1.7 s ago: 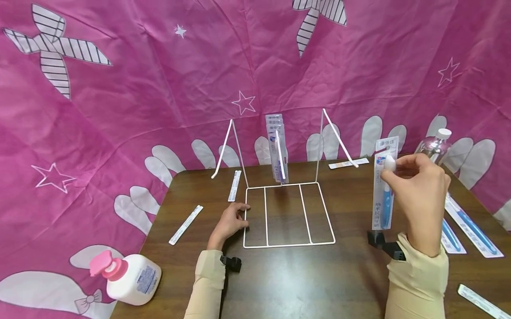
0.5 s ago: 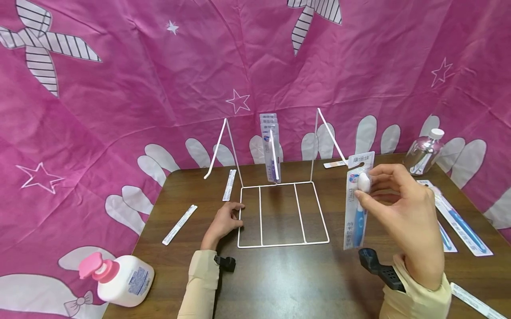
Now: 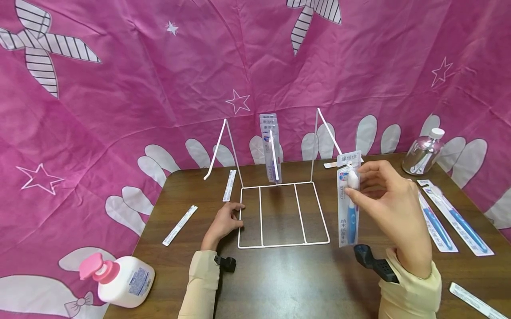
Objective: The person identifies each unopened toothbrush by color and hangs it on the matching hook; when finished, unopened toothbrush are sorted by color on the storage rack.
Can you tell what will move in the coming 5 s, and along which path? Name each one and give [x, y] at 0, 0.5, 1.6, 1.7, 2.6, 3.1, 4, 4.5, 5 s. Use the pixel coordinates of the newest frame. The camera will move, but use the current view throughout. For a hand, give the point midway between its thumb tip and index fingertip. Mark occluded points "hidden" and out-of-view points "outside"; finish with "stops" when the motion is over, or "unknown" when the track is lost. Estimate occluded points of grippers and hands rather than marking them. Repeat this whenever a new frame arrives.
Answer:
packaged blue toothbrush: [348, 201] [335, 185] [324, 156] [323, 154] [318, 142] stops
packaged blue toothbrush: [432, 220] [432, 220] [432, 220] [432, 220] [432, 220] [432, 220] [416, 207] [418, 205] [419, 203]
right hand: [351, 182] [340, 171] [327, 140] [326, 138] [321, 133] [343, 158] [410, 188] unknown

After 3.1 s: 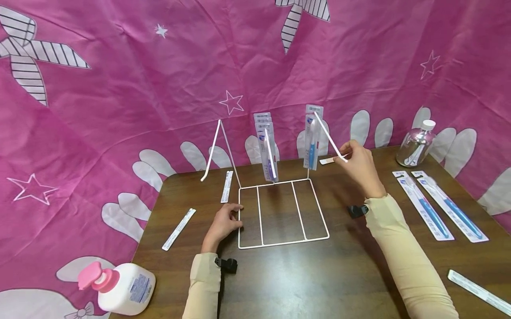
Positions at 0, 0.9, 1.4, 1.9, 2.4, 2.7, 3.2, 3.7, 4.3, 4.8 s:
packaged blue toothbrush: [422, 206] [412, 198] [412, 195] [412, 193] [407, 185] [397, 170] [382, 158] [379, 161] [361, 180] [357, 192]
right hand: [338, 154] [405, 180] unknown

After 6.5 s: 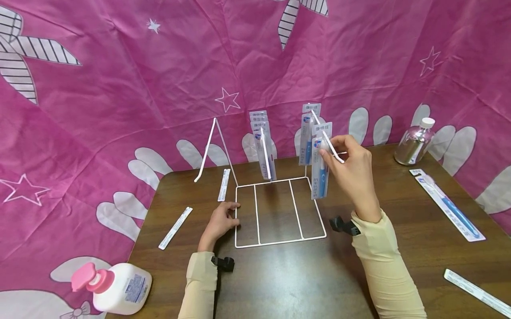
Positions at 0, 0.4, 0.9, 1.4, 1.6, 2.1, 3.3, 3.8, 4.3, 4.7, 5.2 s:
packaged blue toothbrush: [320, 162] [317, 149] [315, 145] [310, 142] stops
packaged blue toothbrush: [446, 205] [446, 205] [446, 205] [446, 205] [446, 205] [446, 205] hidden hidden [432, 190] [427, 183] [413, 173]
right hand: [325, 148] [319, 135] [316, 130] [315, 130] [316, 134] [334, 148] unknown

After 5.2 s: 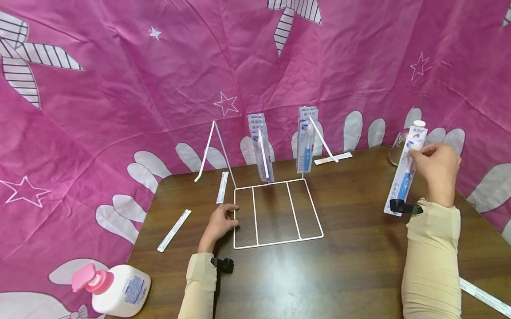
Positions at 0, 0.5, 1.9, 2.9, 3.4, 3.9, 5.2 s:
packaged blue toothbrush: [405, 172] [396, 160] [350, 191] [335, 184] [329, 170] [318, 158] [304, 148]
right hand: [416, 152] [406, 144] [350, 180] [332, 176] [326, 160] [317, 146] [312, 137]

